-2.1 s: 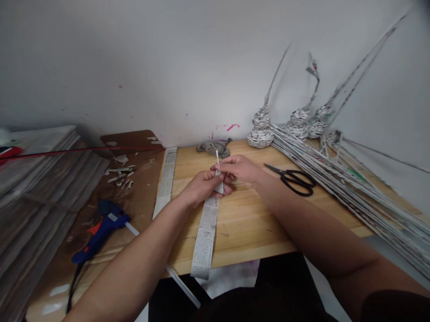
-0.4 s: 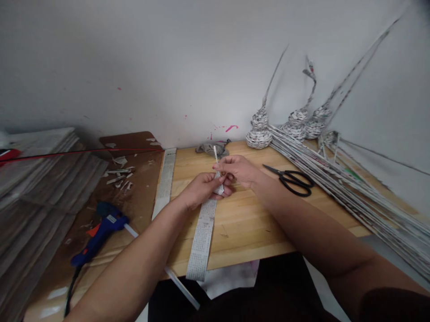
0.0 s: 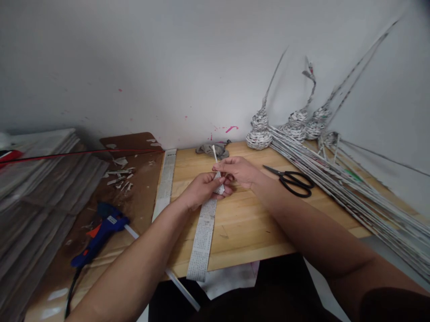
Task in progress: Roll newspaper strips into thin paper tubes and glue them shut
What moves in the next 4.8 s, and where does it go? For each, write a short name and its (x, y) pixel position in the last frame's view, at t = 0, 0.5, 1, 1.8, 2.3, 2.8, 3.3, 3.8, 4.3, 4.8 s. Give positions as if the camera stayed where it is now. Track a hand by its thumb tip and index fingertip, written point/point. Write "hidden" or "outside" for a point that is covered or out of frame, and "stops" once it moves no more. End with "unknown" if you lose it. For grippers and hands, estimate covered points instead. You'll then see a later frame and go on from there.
newspaper strip rolled into a thin tube: (210, 205) (209, 206) (209, 207) (209, 206) (210, 206) (210, 206) (210, 206) (220, 194) stops

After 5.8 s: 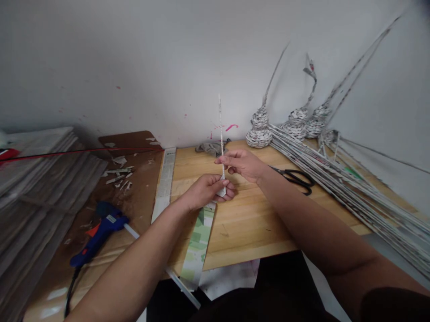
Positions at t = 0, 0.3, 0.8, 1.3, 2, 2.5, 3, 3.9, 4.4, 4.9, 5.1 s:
left hand: (234, 181)/(235, 190) (232, 179)/(234, 188) (232, 180)/(235, 189) (234, 184)/(236, 193) (234, 181)/(234, 193) (234, 181)/(234, 192) (234, 178)/(232, 188) (229, 174)/(229, 183) (234, 181)/(234, 187) stops
right hand: (218, 159)/(220, 163) (218, 164)/(219, 166) (220, 157)/(223, 162) (222, 153)/(220, 156) (223, 149)/(231, 161) (226, 146)/(232, 159) (243, 140)/(241, 142) (215, 153)/(214, 159) (215, 156)/(214, 163) (217, 158)/(214, 164) (219, 158)/(220, 163)

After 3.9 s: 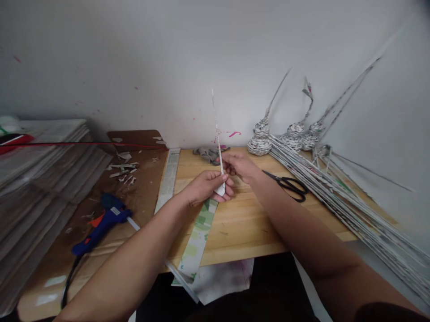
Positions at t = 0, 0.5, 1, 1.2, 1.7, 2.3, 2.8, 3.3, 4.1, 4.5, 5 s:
newspaper strip rolled into a thin tube: (222, 188) (224, 187) (225, 188) (226, 188) (227, 188) (227, 189) (227, 188) (228, 188) (233, 187) (237, 182) (239, 183)
left hand: (232, 175)/(231, 184) (236, 182)/(235, 188) (236, 183)/(236, 188) (237, 183)/(237, 187) (237, 184)/(237, 188) (237, 184)/(237, 189) (238, 185)/(238, 190) (238, 185)/(238, 190) (240, 196)/(240, 204) (241, 201)/(241, 209) (243, 204)/(242, 211)
right hand: (220, 156)/(217, 162) (221, 158)/(218, 165) (223, 160)/(218, 166) (224, 161)/(224, 165) (225, 158)/(223, 164) (225, 158)/(225, 164) (224, 159)/(225, 164) (227, 156)/(226, 161) (244, 144)/(234, 148) (247, 140)/(240, 147) (254, 138)/(245, 144)

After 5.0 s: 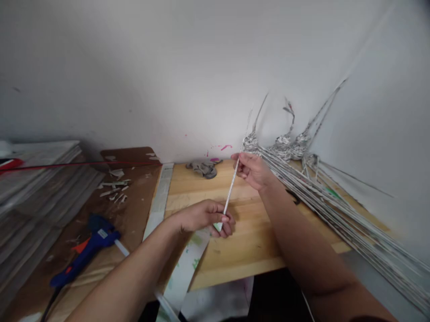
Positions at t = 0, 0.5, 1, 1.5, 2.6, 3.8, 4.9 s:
right hand: (240, 152)/(233, 157) (239, 147)/(238, 157) (235, 152)/(235, 159) (236, 151)/(234, 160) (233, 152)/(231, 160) (233, 156)/(230, 164) (231, 156)/(228, 163)

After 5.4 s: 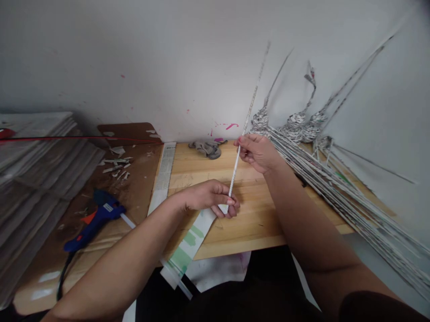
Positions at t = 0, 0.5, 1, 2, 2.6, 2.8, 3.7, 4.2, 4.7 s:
newspaper strip rolled into a thin tube: (234, 172) (234, 169) (238, 166) (238, 167) (238, 171) (239, 166) (237, 160) stops
right hand: (239, 136)/(237, 145) (240, 137)/(233, 144) (243, 131)/(237, 138) (245, 123)/(242, 136) (244, 125)/(239, 138) (243, 129)/(241, 140) (239, 133)/(241, 145) (240, 133)/(243, 145) (238, 135)/(239, 147)

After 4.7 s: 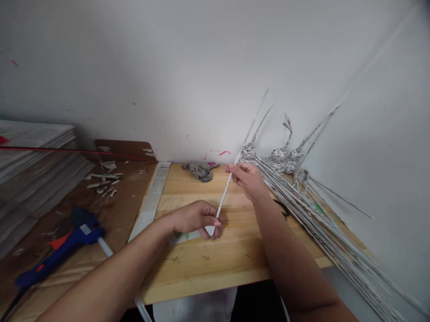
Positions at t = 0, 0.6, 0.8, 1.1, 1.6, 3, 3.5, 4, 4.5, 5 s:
newspaper strip rolled into a thin tube: (227, 186) (227, 185) (226, 181) (226, 180) (228, 181) (229, 174) (219, 164) (231, 154) (248, 169) (237, 186)
left hand: (225, 225)/(223, 233) (226, 225)/(226, 232) (225, 224)/(225, 230) (224, 225)/(226, 231) (225, 229)/(227, 235) (223, 226)/(225, 232) (217, 206)/(218, 191) (208, 188)/(204, 167) (212, 185)/(213, 181) (200, 176)/(200, 176)
right hand: (229, 165)/(230, 175) (230, 164)/(231, 174) (230, 167)/(225, 173) (228, 168)/(224, 174) (230, 172)/(223, 176) (228, 167)/(226, 174) (208, 194)/(210, 187) (208, 183)/(212, 180) (210, 173)/(215, 174) (202, 179)/(206, 180)

